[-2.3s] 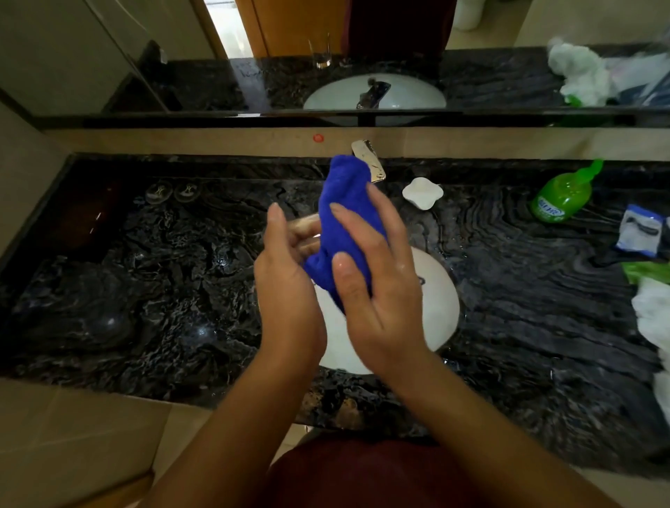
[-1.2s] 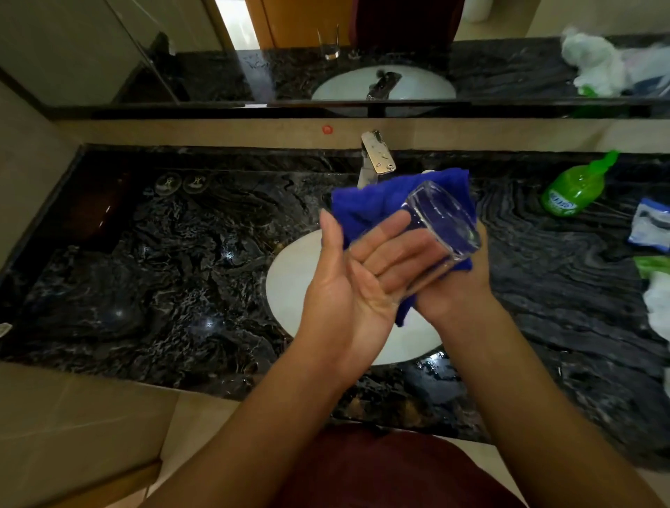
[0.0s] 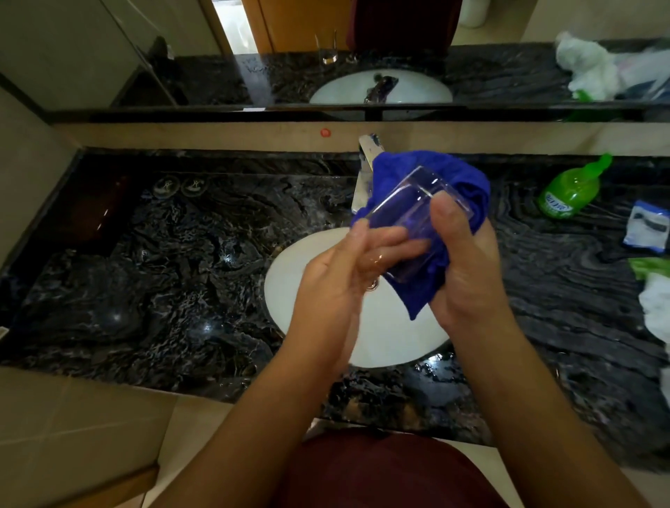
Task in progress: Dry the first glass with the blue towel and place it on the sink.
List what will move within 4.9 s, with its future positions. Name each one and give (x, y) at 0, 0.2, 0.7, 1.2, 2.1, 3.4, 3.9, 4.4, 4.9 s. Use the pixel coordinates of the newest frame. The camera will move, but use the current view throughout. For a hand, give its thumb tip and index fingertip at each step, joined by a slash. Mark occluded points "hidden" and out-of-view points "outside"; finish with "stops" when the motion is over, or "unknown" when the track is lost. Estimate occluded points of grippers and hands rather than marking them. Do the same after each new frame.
blue towel: (429, 215) (442, 198) (431, 188) (421, 212) (425, 247) (416, 249) (396, 263) (377, 260) (417, 258)
clear drinking glass: (408, 220) (425, 216) (392, 202) (383, 211) (390, 245) (367, 221) (377, 250) (369, 246) (379, 225)
left hand: (358, 232)/(396, 242) (340, 214)/(376, 242) (386, 230)/(355, 184) (386, 241)/(338, 166) (402, 254)/(375, 199) (386, 247)/(349, 180) (383, 257)/(378, 202) (342, 186)/(369, 216) (349, 191)/(368, 172)
right hand: (439, 190)/(415, 184) (469, 171)/(432, 171) (435, 165)/(410, 152) (440, 188)/(430, 148) (423, 198)/(395, 198) (443, 251)/(384, 216) (386, 313)/(388, 285) (368, 316)/(383, 287) (426, 246)/(382, 219)

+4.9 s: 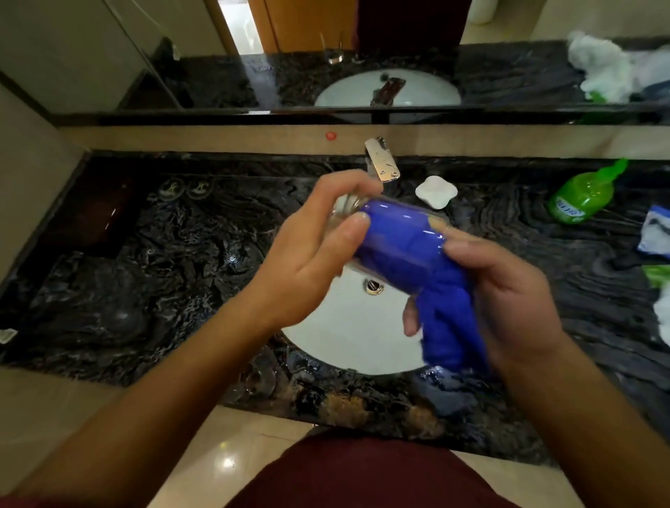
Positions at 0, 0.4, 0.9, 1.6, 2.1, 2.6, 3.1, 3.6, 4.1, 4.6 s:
blue towel: (427, 278) (364, 254) (402, 280) (416, 301) (408, 262) (405, 270) (430, 287) (395, 295) (417, 278) (405, 285)
clear drinking glass: (387, 241) (383, 249) (379, 249) (356, 261) (364, 234) (375, 237) (380, 252) (369, 258) (362, 250) (370, 252)
left hand: (357, 207)/(377, 186) (356, 185)/(372, 214) (349, 203)/(374, 194) (304, 228)/(327, 200) (314, 220)/(338, 210) (325, 216)/(352, 201) (383, 279)/(376, 222) (330, 193)/(364, 285) (369, 282)/(348, 212) (330, 210)/(374, 274)
right hand: (437, 265)/(391, 235) (391, 275)/(355, 242) (399, 285)/(372, 226) (406, 277)/(351, 244) (378, 263)/(398, 212) (391, 288)/(381, 232) (430, 307)/(394, 243) (382, 319)/(356, 254) (406, 239)/(388, 238) (357, 310)/(399, 228)

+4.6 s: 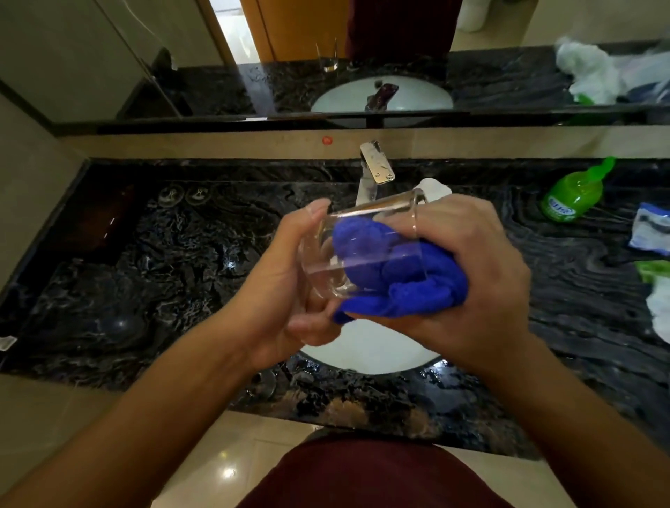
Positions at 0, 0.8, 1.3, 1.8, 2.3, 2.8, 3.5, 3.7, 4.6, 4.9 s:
blue towel: (398, 274) (400, 306) (447, 266) (416, 231) (395, 225) (424, 266) (411, 295) (396, 309) (238, 284) (174, 300)
clear drinking glass: (364, 246) (367, 266) (349, 244) (363, 236) (346, 235) (380, 239) (362, 244) (356, 261) (165, 317) (146, 333)
left hand: (325, 206)/(368, 267) (357, 249)/(362, 245) (359, 286)/(333, 213) (363, 227)/(352, 200) (351, 226)/(344, 209) (413, 252)/(357, 205) (328, 195)/(345, 227) (333, 221)/(338, 243) (139, 297)/(151, 311) (117, 304)/(130, 317)
right hand: (352, 300)/(390, 221) (358, 318)/(359, 269) (453, 217)/(429, 221) (410, 220)/(420, 176) (374, 256)/(383, 194) (418, 222)/(412, 192) (407, 224)/(350, 251) (387, 238)/(336, 278) (225, 287)/(223, 258) (183, 320)/(154, 289)

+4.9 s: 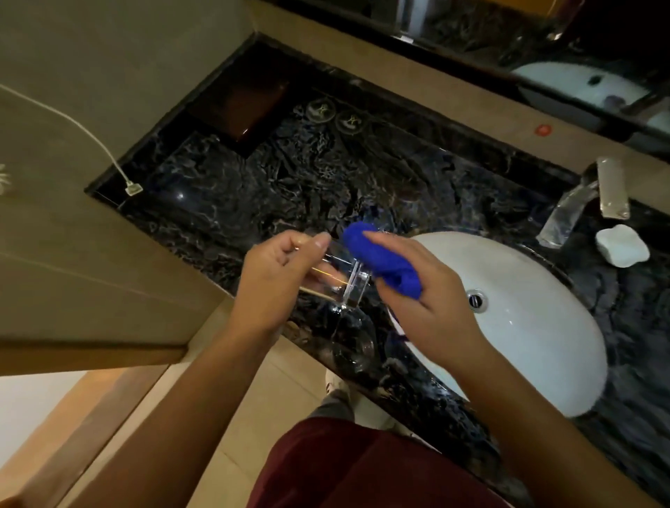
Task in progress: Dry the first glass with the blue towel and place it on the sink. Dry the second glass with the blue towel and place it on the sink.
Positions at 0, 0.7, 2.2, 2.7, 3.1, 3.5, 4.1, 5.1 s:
blue towel: (382, 260) (354, 259) (383, 288) (423, 306) (455, 332) (490, 349) (580, 375) outside
clear drinking glass: (335, 279) (261, 212) (253, 276) stops
clear drinking glass: (354, 337) (354, 337) (354, 337) (354, 337) (354, 337) (373, 337) (521, 340) (621, 329)
left hand: (324, 236)/(324, 253) (231, 204)/(237, 207) (258, 290)/(253, 289) (330, 371)/(331, 299) (362, 378)/(367, 329) (392, 360)/(382, 307) (542, 341)/(527, 353) outside
right hand: (380, 285)/(367, 237) (356, 267)/(343, 230) (381, 291)/(378, 266) (423, 302)/(421, 281) (456, 329)/(457, 312) (491, 341)/(483, 329) (604, 357)/(547, 328) outside

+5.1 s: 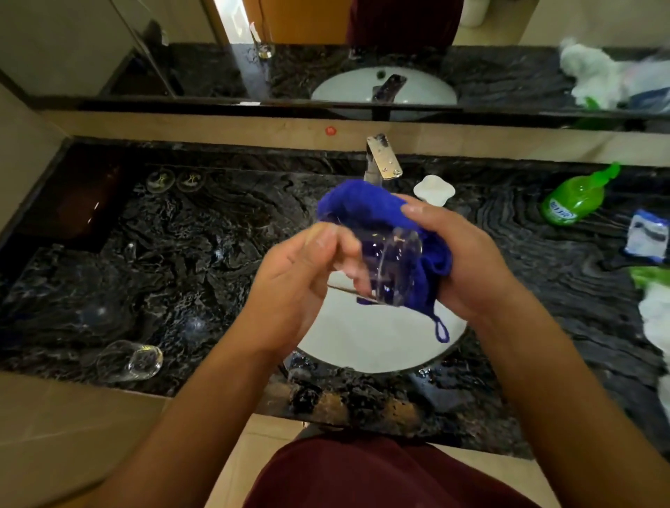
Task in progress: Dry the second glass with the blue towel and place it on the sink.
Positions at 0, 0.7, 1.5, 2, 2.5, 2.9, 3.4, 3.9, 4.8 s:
blue towel: (387, 236) (416, 243) (410, 213) (406, 260) (399, 246) (394, 234) (387, 218) (406, 293) (395, 279)
clear drinking glass: (375, 264) (427, 254) (372, 263) (392, 284) (364, 223) (355, 277) (354, 276) (390, 250) (383, 226)
left hand: (333, 234)/(357, 254) (359, 241)/(419, 259) (355, 243)/(393, 237) (339, 230)/(388, 245) (308, 214)/(355, 217) (341, 237)/(364, 261) (338, 232)/(375, 243) (328, 231)/(375, 248) (376, 245)/(402, 236)
right hand: (400, 211)/(367, 202) (453, 217)/(414, 222) (397, 250)/(377, 211) (372, 212)/(347, 230) unknown

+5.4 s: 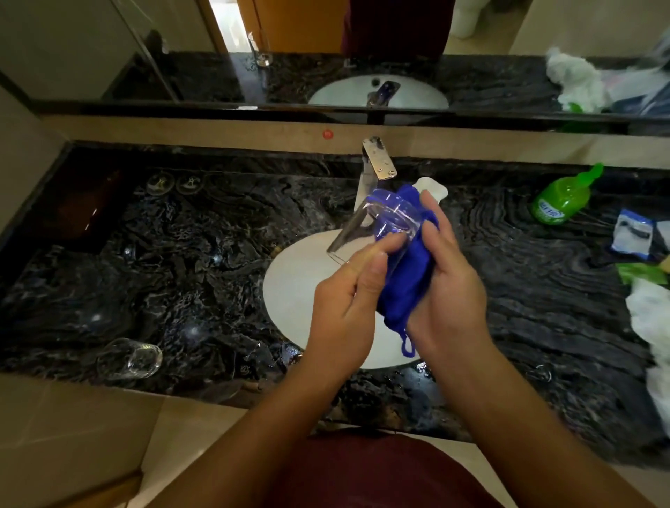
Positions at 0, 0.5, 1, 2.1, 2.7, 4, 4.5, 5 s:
blue towel: (406, 262) (362, 219) (390, 267) (374, 223) (353, 245) (382, 266) (399, 235) (377, 253)
clear drinking glass: (375, 233) (351, 277) (374, 272) (339, 283) (336, 294) (368, 214) (350, 196) (356, 272)
left hand: (373, 253)/(397, 240) (324, 234)/(377, 241) (325, 234)/(347, 242) (299, 239)/(372, 241) (299, 236)/(369, 254) (293, 208)/(360, 207) (303, 191)/(345, 182) (343, 231)/(377, 239)
right hand: (422, 224)/(418, 193) (360, 244)/(332, 236) (393, 218)/(357, 229) (366, 273)/(341, 241) (349, 268)/(330, 243) (414, 217)/(377, 207) (386, 226)/(401, 176) (363, 218)/(345, 210)

